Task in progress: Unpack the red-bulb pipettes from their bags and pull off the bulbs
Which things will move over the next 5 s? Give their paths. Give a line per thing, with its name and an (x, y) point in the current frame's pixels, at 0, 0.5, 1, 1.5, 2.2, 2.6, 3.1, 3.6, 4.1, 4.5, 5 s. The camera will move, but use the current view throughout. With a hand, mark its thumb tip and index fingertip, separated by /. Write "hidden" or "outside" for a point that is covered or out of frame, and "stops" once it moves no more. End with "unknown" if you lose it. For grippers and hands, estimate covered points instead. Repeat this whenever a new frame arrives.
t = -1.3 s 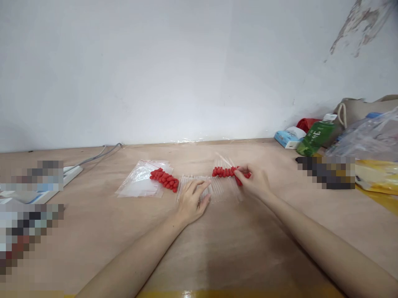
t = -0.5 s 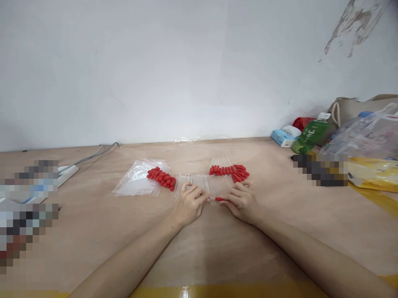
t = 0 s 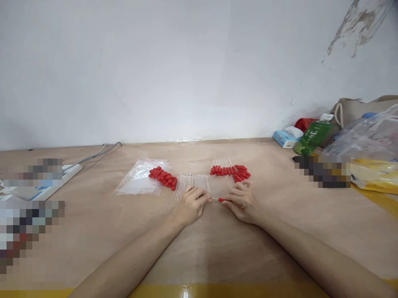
red rubber bulb: (221, 200) (238, 188) (246, 160) (241, 166) hidden hidden hidden hidden hidden hidden hidden
clear pipette tube: (211, 199) (204, 190) (223, 180) (231, 186) hidden hidden hidden hidden hidden hidden hidden
red rubber bulb: hidden hidden hidden hidden hidden (220, 165) (221, 199) (222, 201) (221, 204) (246, 177) (243, 166)
clear pipette tube: hidden hidden hidden hidden hidden (215, 160) (210, 198) (210, 201) (211, 203) (197, 184) (225, 181)
left hand: (207, 198)/(211, 199) (199, 192)/(205, 191) (221, 188)/(226, 188) (244, 196)/(236, 193) (204, 196)/(207, 192) (204, 197)/(208, 192) (207, 197)/(213, 192) (209, 200)/(210, 200) (208, 201)/(209, 202) (191, 187)/(195, 185) (225, 189)/(227, 193)
right hand: (225, 201)/(224, 203) (238, 189)/(240, 195) (248, 162)/(248, 161) (241, 163)/(242, 165) (215, 171)/(216, 168) (220, 163)/(219, 164) (233, 205)/(223, 202) (222, 202)/(220, 200) (225, 204)/(225, 207) (246, 180)/(244, 179) (245, 166)/(245, 167)

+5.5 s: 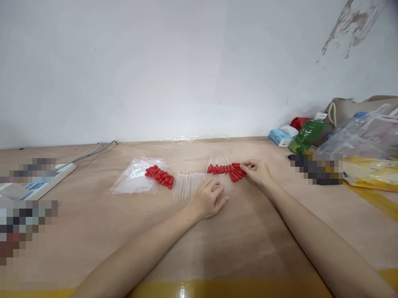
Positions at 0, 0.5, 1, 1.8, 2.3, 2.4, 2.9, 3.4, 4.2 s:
red rubber bulb: hidden hidden (215, 168) (221, 197) (219, 201) (220, 201) (248, 165) (238, 165) hidden
clear pipette tube: hidden hidden (212, 160) (209, 196) (209, 201) (210, 200) (209, 179) (224, 185) hidden
left hand: (227, 198)/(226, 189) (199, 191)/(201, 188) (199, 192)/(201, 190) (207, 200)/(210, 194) (206, 200)/(208, 199) (206, 200)/(208, 199) (205, 188)/(214, 179) (232, 195)/(229, 191) (199, 196)/(201, 190)
right hand: (241, 165)/(240, 165) (219, 167)/(223, 168) (217, 162)/(220, 169) (222, 198)/(219, 194) (223, 202)/(220, 201) (224, 202)/(221, 202) (248, 169)/(246, 162) (242, 169)/(241, 168) (213, 164)/(220, 168)

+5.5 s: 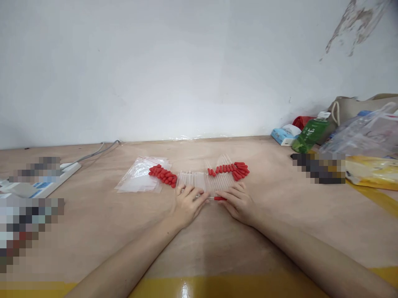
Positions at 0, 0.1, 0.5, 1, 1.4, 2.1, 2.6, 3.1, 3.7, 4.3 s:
red rubber bulb: (220, 199) (218, 199) (226, 195) (248, 167) (243, 169) hidden hidden hidden hidden hidden
clear pipette tube: (208, 198) (208, 199) (203, 197) (211, 182) (227, 180) hidden hidden hidden hidden hidden
red rubber bulb: hidden hidden hidden hidden hidden (215, 170) (213, 169) (198, 205) (199, 209) (161, 168)
clear pipette tube: hidden hidden hidden hidden hidden hidden (223, 163) (211, 205) (211, 209) (225, 184)
left hand: (207, 199)/(209, 193) (207, 200)/(207, 199) (198, 196)/(199, 197) (207, 190)/(214, 184) (229, 185)/(229, 189) (219, 171)/(216, 169) (210, 172)/(211, 171) (199, 207)/(202, 204) (196, 208)/(198, 209) (162, 171)/(162, 164)
right hand: (222, 200)/(217, 195) (222, 199)/(217, 196) (231, 195)/(228, 196) (249, 169)/(248, 162) (244, 172)/(243, 172) (246, 170)/(245, 171) (241, 176)/(240, 167) (219, 205)/(216, 205) (223, 208)/(220, 208) (227, 184)/(226, 182)

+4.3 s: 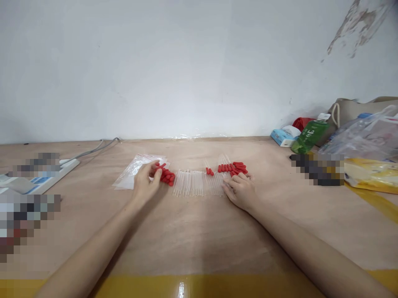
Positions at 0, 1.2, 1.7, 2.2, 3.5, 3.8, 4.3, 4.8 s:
red rubber bulb: hidden (207, 170) (209, 167) (208, 169) (250, 164) (243, 164) hidden hidden
clear pipette tube: hidden hidden hidden (200, 165) (202, 177) (211, 182) hidden hidden
left hand: (160, 170)/(160, 162) (204, 165)/(208, 166) (206, 164)/(208, 165) (205, 168)/(204, 168) (197, 184)/(206, 179) (210, 188)/(211, 192) (212, 201)/(214, 188) (211, 192)/(212, 184)
right hand: (225, 184)/(224, 182) (228, 191)/(226, 182) (229, 188)/(226, 182) (229, 187)/(227, 182) (253, 168)/(250, 162) (247, 166)/(248, 165) (240, 167)/(241, 166) (211, 171)/(214, 173)

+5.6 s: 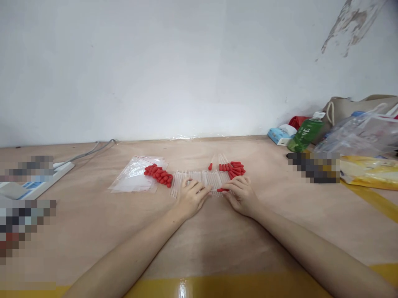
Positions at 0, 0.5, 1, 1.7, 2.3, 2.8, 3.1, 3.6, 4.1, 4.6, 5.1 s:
red rubber bulb: (221, 190) (222, 195) (252, 161) (240, 163) hidden hidden hidden hidden hidden hidden hidden
clear pipette tube: (211, 190) (212, 194) (199, 176) (208, 181) hidden hidden hidden hidden hidden hidden hidden
red rubber bulb: (210, 166) (210, 166) (210, 166) (210, 166) (208, 166) (226, 172) (227, 191) (238, 177) (239, 155) (237, 164) hidden
clear pipette tube: (213, 158) (213, 158) (213, 158) (213, 158) (213, 165) (213, 171) (215, 191) (195, 179) (212, 175) (212, 178) hidden
left hand: (209, 194)/(213, 188) (206, 195)/(211, 195) (195, 184)/(205, 175) (219, 194)/(218, 184) (199, 179)/(197, 180) (208, 185)/(210, 172) (214, 192)/(215, 192) (187, 187)/(194, 180) (212, 182)/(217, 184) (219, 190)/(218, 186) (202, 198)/(205, 191)
right hand: (225, 192)/(221, 189) (225, 197)/(222, 196) (252, 163)/(250, 159) (243, 156)/(243, 159) (208, 164)/(214, 164) (225, 173)/(224, 174) (227, 192)/(225, 191) (242, 183)/(236, 179) (242, 156)/(242, 157) (242, 161)/(241, 161) (238, 157)/(238, 159)

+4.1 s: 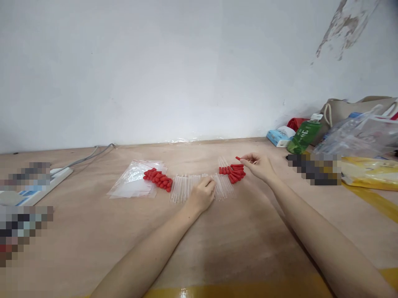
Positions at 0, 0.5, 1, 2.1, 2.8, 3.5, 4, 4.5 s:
red rubber bulb: (238, 158) (237, 167) hidden hidden hidden hidden hidden hidden
red rubber bulb: hidden hidden hidden (227, 194) (220, 205) (247, 163) (243, 166) (239, 167)
clear pipette tube: hidden hidden hidden (211, 198) (210, 205) (208, 180) (210, 182) hidden
left hand: (212, 186)/(217, 188) (219, 194)/(218, 190) (202, 202)/(205, 195) (204, 200)/(201, 189) (208, 207)/(209, 206) (206, 185)/(212, 184) (218, 194)/(218, 186) (222, 197)/(220, 188)
right hand: (242, 159)/(242, 159) (242, 164)/(241, 164) (238, 160)/(237, 162) (227, 194)/(228, 195) (225, 204)/(222, 205) (247, 164)/(250, 165) (247, 167)/(245, 170) (244, 162)/(243, 161)

